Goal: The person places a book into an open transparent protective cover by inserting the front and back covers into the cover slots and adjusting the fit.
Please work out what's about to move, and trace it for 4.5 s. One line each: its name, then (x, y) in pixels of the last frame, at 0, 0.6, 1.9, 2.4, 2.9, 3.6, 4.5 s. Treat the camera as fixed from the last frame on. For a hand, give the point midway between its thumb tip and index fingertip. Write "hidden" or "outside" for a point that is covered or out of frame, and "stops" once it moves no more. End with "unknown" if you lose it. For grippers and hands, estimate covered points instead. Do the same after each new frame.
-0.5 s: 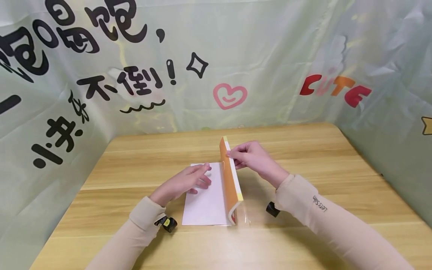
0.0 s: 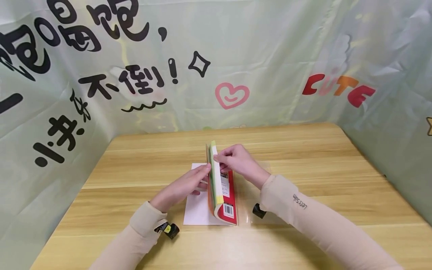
left hand: (216, 167) (217, 171) (211, 175) (210, 174) (210, 173) (209, 177) (206, 175)
right hand: (217, 160) (214, 164) (214, 164) (214, 163) (218, 162) (236, 158) (238, 158)

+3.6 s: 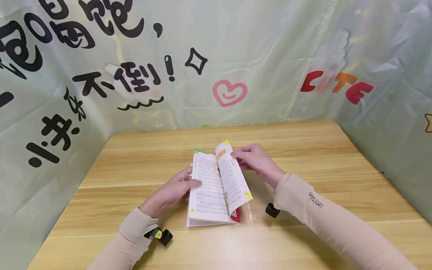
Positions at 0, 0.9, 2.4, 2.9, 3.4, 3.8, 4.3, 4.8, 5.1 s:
transparent plastic book cover: (248, 204) (248, 204) (243, 206) (249, 195) (249, 195) (249, 194) (251, 189) stops
left hand: (207, 176) (204, 174) (202, 162) (229, 170) (227, 172) (228, 173) (232, 175) (236, 179) (237, 180)
right hand: (234, 157) (236, 157) (244, 158) (240, 163) (238, 165) (243, 169) (252, 182) (254, 181) unknown

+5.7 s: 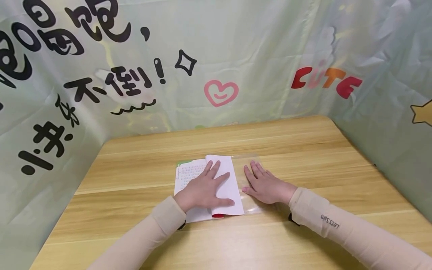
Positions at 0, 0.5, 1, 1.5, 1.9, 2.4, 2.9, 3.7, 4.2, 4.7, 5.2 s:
left hand: (235, 188) (235, 189) (235, 187) (237, 187) (236, 187) (237, 188) (238, 190) (240, 189) (240, 186) (222, 187) (223, 187)

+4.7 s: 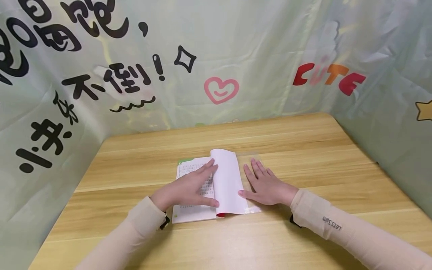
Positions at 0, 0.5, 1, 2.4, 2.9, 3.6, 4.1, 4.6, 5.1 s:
red paperback book: (212, 185) (213, 186) (216, 186) (220, 185) (219, 185) (220, 185) (222, 185) stops
left hand: (222, 185) (223, 185) (228, 185) (236, 185) (225, 185) (229, 186) (231, 186) stops

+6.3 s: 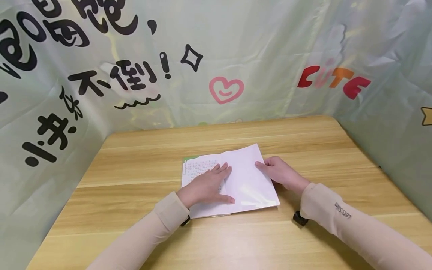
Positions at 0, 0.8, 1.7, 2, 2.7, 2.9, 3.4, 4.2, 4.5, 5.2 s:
red paperback book: (229, 183) (233, 182) (250, 179) (248, 178) (231, 182) (231, 182) (228, 182) (227, 182) (227, 180) (228, 177)
transparent plastic book cover: (251, 184) (255, 181) (269, 175) (267, 172) (243, 177) (237, 178) (228, 184) (227, 184) (227, 181) (228, 179)
left hand: (237, 184) (228, 183) (220, 181) (220, 180) (217, 179) (214, 180) stops
right hand: (261, 171) (263, 166) (284, 157) (275, 155) (246, 161) (240, 170) (232, 194) (235, 202) (235, 198) (253, 196)

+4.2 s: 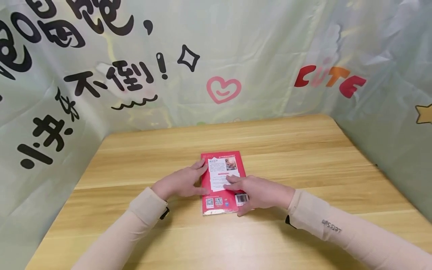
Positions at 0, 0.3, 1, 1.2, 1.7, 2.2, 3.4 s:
red paperback book: (225, 182) (225, 180) (226, 177) stops
transparent plastic book cover: (225, 184) (225, 181) (226, 179) (226, 177) (226, 176) (225, 174) (224, 177)
right hand: (233, 202) (233, 198) (251, 195) (250, 196) (252, 186) (242, 189) (244, 192)

